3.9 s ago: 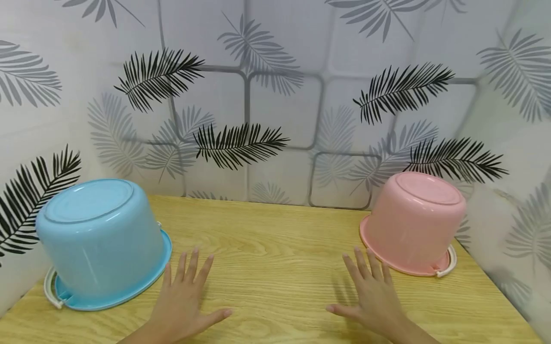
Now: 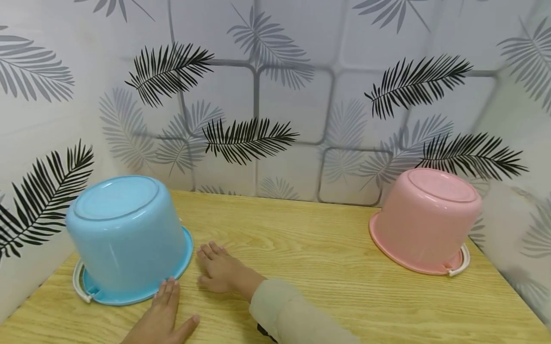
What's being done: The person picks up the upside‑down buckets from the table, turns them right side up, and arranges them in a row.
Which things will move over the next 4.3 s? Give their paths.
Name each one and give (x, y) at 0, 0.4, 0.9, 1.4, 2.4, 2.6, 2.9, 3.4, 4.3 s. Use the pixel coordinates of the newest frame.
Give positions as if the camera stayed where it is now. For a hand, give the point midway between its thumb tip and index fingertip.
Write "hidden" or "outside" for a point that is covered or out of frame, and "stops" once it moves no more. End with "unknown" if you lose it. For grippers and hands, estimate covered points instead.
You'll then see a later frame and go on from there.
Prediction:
blue plastic bucket: (130, 239) (138, 241) (144, 239) (157, 231) (174, 225) (173, 224) (175, 225) (185, 225) (200, 227)
left hand: (198, 288) (202, 293) (204, 294) (204, 290) (177, 277) (177, 277) (177, 277) (183, 277) (191, 279)

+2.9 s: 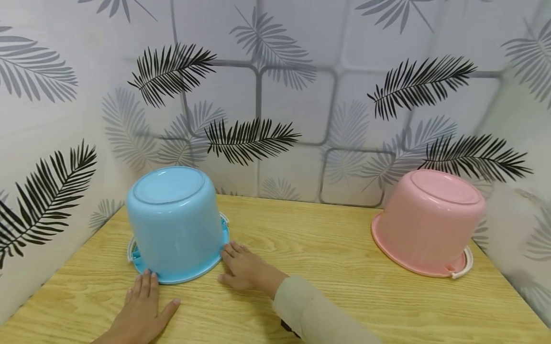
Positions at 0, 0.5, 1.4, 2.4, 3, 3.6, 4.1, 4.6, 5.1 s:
blue plastic bucket: (176, 226) (187, 226) (202, 227) (216, 231) (226, 234) (235, 238) (239, 239) (245, 242) (252, 245)
left hand: (178, 277) (184, 277) (193, 280) (200, 283) (207, 285) (211, 288) (215, 289) (219, 293) (223, 296)

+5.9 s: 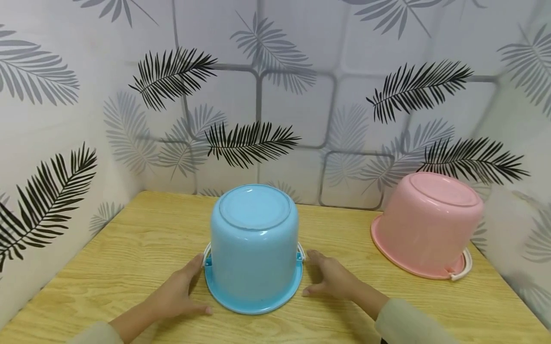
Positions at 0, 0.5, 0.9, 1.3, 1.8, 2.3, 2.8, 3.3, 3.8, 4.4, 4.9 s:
blue plastic bucket: (254, 248) (254, 249) (255, 252) (253, 253) (254, 234) (256, 208) (256, 211) (256, 210) (257, 216) (257, 206) (255, 210)
left hand: (216, 270) (221, 265) (221, 266) (218, 268) (215, 254) (219, 239) (218, 233) (214, 224) (213, 214) (210, 200) (207, 195)
right hand: (303, 262) (297, 259) (296, 263) (297, 266) (301, 253) (302, 230) (302, 226) (305, 218) (308, 209) (305, 211) (303, 211)

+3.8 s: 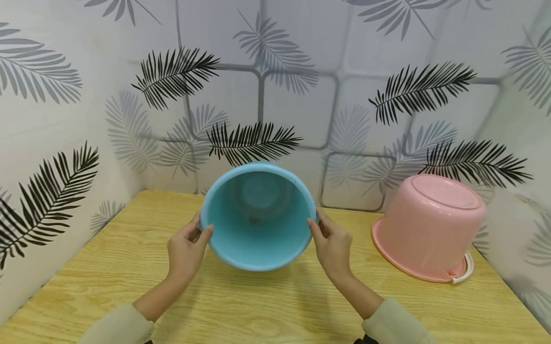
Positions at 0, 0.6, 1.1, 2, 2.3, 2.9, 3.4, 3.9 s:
blue plastic bucket: (258, 216) (258, 206) (256, 210) (248, 216) (247, 216) (242, 213) stops
left hand: (214, 214) (211, 200) (209, 195) (204, 191) (203, 190) (199, 186) (197, 186) (231, 204)
right hand: (309, 210) (306, 212) (305, 212) (292, 206) (289, 205) (281, 202) (284, 204) (300, 220)

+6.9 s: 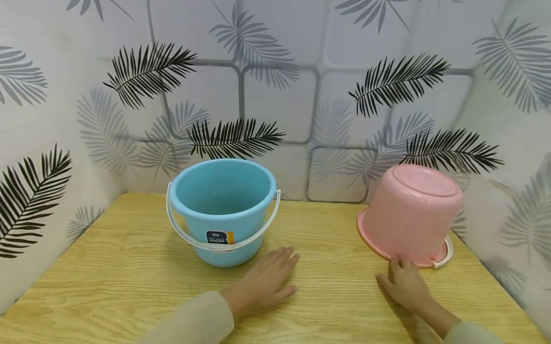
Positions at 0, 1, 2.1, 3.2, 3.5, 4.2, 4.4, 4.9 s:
pink plastic bucket: (410, 216) (407, 216) (393, 220) (372, 226) (367, 227) (361, 226) (359, 227) (355, 227)
left hand: (299, 263) (325, 256) unknown
right hand: (378, 260) (376, 262) (371, 271) (364, 280) (365, 280) (371, 279) stops

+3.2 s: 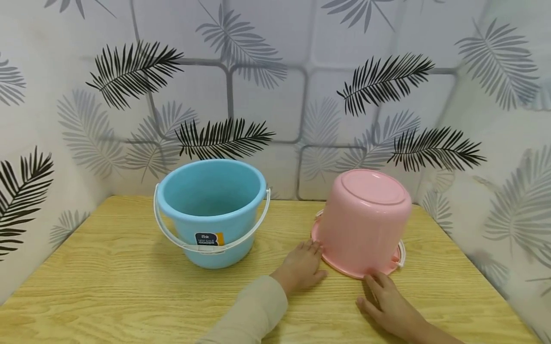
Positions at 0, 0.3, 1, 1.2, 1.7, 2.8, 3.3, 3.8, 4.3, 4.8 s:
pink plastic bucket: (362, 224) (356, 225) (350, 224) (349, 225) (345, 225) (338, 230) (336, 235) (334, 241) stops
left hand: (322, 253) (316, 251) (312, 257) unknown
right hand: (354, 277) (355, 277) (361, 276) (362, 274) (362, 273) (362, 277) (362, 280) (361, 284) (365, 271) (360, 265)

